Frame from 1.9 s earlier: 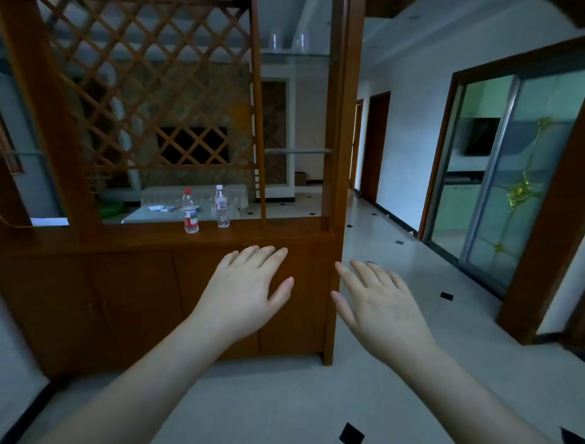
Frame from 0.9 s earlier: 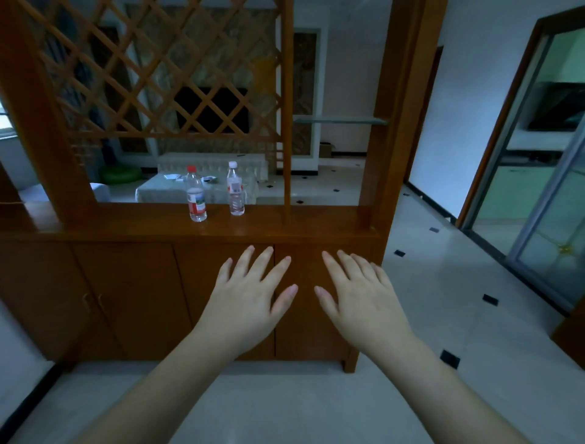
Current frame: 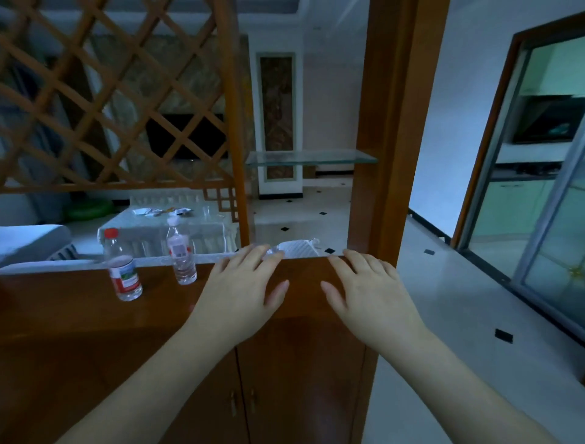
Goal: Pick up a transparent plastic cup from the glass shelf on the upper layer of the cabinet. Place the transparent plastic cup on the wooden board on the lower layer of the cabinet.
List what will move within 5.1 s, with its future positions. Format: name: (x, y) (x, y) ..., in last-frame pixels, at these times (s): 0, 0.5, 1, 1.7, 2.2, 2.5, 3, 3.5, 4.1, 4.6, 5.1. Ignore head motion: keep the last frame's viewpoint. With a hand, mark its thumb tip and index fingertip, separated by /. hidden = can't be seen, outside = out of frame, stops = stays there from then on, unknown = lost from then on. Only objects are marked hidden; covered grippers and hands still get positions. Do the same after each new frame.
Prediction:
transparent plastic cup: outside outside outside outside outside outside outside outside (304, 88) (311, 181) (327, 215)
left hand: (289, 279)/(283, 245) (274, 162)/(271, 137) (248, 52)/(250, 23) outside outside outside outside outside (302, 107)/(296, 92) (304, 202)/(301, 183) (329, 236)/(319, 217)
right hand: (322, 281)/(332, 257) (313, 152)/(318, 133) (270, 41)/(278, 23) outside outside outside outside outside (285, 63)/(307, 46) (298, 165)/(315, 151) (321, 204)/(331, 187)

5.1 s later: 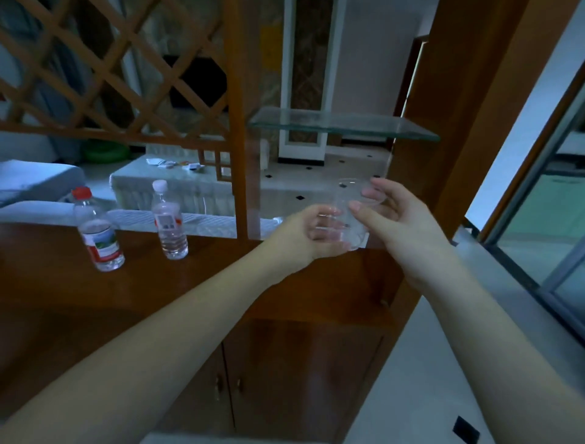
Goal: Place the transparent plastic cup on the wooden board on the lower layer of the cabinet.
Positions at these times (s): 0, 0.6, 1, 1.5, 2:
transparent plastic cup: (354, 213) (222, 256) outside outside outside
left hand: (353, 248)/(343, 215) (230, 289)/(222, 255) outside outside outside
right hand: (350, 203)/(367, 174) (214, 251)/(233, 213) outside outside outside

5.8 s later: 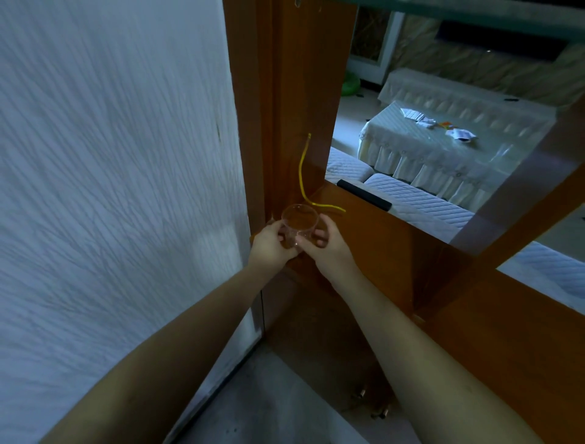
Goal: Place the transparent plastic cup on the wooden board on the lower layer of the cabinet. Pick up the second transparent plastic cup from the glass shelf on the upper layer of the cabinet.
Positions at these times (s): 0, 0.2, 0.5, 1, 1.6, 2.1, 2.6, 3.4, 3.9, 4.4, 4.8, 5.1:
right hand: (298, 238)/(320, 216) (305, 241)/(325, 222) (322, 263)/(329, 242) (378, 315)/(383, 291) outside unknown

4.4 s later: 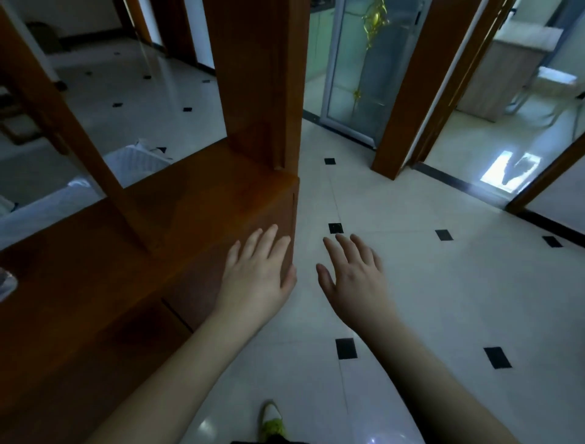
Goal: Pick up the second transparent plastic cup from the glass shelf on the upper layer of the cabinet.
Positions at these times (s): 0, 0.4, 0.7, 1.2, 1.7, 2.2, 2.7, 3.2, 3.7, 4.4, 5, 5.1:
left hand: (294, 263)/(285, 236) (260, 211)/(251, 188) (241, 189)/(229, 171) (221, 160)/(204, 146) (193, 101)/(169, 90) outside outside unknown
right hand: (320, 265)/(329, 239) (280, 213)/(287, 190) (259, 186)/(259, 171) (236, 144)/(229, 131) (206, 79)/(189, 61) outside outside unknown

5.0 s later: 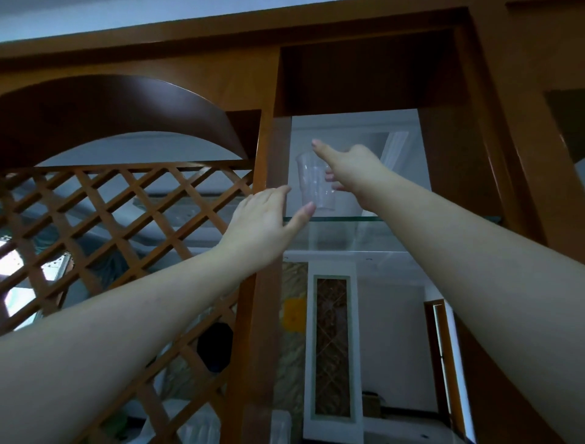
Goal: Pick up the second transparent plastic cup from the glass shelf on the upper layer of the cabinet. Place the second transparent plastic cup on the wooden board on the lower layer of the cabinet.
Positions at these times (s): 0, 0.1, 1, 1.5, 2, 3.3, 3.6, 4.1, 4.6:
transparent plastic cup: (316, 180) (322, 182) (364, 229) (221, 302) outside hidden hidden hidden outside
left hand: (316, 201)/(291, 180) (330, 198)/(297, 179) (386, 267)/(347, 231) (239, 365)/(220, 298) outside unknown
right hand: (312, 139)/(335, 158) (316, 137)/(340, 155) (388, 175)/(375, 191) (241, 249)/(261, 240) unknown

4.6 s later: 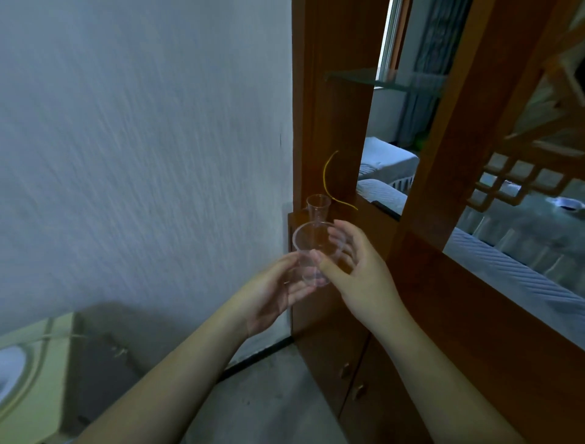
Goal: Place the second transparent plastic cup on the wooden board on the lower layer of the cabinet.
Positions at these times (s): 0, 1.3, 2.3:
transparent plastic cup: (318, 252) (347, 236) (355, 237)
left hand: (302, 254)/(315, 256) (336, 229)/(344, 234) (342, 232)/(349, 233)
right hand: (316, 254)/(332, 217) (336, 234)/(367, 224) (352, 231)/(377, 226)

